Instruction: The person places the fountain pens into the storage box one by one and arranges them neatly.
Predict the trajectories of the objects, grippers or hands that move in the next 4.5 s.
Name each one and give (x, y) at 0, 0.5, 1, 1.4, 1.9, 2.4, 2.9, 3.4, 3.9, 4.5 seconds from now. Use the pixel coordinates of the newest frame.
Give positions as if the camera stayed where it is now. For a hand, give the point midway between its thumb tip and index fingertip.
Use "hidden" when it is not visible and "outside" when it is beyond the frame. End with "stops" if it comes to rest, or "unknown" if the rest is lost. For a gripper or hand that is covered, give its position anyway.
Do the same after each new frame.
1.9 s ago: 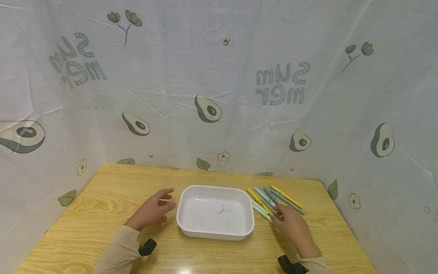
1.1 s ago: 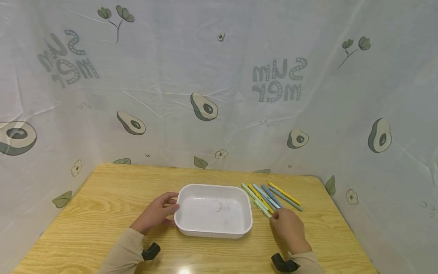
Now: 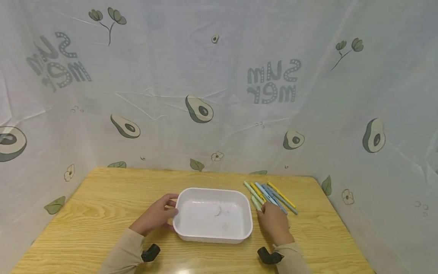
light green fountain pen: (259, 206) (261, 203) (263, 200) (266, 199) (265, 202) (264, 200) (263, 198) (257, 199) (244, 202) (206, 212)
right hand: (264, 213) (264, 197) (269, 188) (272, 186) (270, 190) (269, 187) (268, 185) (263, 186) (248, 188) (210, 198)

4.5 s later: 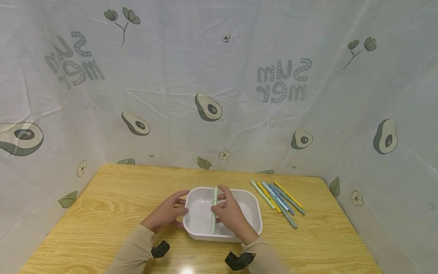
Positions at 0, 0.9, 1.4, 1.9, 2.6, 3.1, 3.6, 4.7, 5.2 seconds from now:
light green fountain pen: (214, 210) (197, 214) (199, 216) stops
right hand: (218, 195) (202, 203) (203, 209) (216, 196) (279, 180) (301, 186) (300, 194) unknown

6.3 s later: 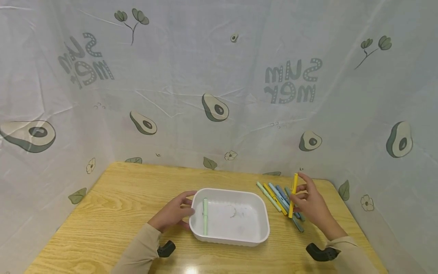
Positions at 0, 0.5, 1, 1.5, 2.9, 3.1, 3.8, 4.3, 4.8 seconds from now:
yellow fountain pen: (293, 196) (284, 197) (275, 198) (265, 200) (236, 209) (232, 210) (220, 213) (216, 215) (214, 216)
right hand: (298, 184) (288, 185) (279, 186) (268, 188) (238, 196) (235, 197) (222, 202) (218, 204) (216, 206)

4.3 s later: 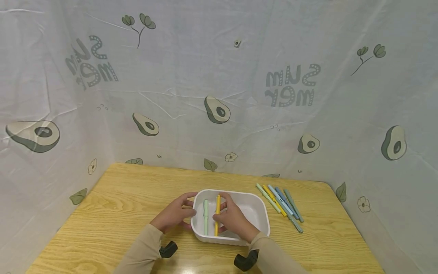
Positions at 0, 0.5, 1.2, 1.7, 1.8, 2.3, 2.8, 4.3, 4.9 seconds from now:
right hand: (219, 205) (217, 206) (216, 209) (216, 210) (216, 210) (233, 201) (266, 191) (307, 201) (299, 201)

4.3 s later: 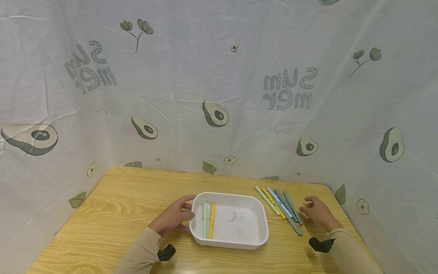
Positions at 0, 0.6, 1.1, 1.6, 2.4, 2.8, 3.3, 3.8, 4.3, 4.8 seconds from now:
gray-green fountain pen: (293, 208) (293, 208) (295, 212) (301, 217) (300, 214) (299, 214) (302, 218) (301, 220) stops
right hand: (306, 203) (298, 204) (299, 209) (304, 216) (302, 208) (301, 210) (305, 207) (303, 212) (301, 213) (303, 218)

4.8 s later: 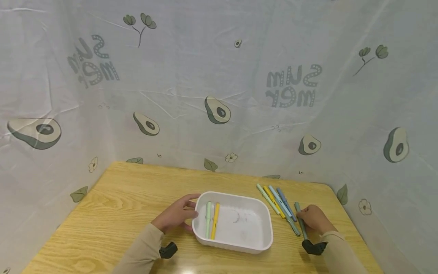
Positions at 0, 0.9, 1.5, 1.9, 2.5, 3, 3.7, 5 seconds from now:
gray-green fountain pen: (301, 221) (295, 206) (286, 202) (283, 202) (278, 205) (276, 203) (273, 203) (256, 210)
right hand: (304, 217) (299, 193) (292, 188) (290, 187) (285, 189) (283, 189) (280, 188) (261, 194)

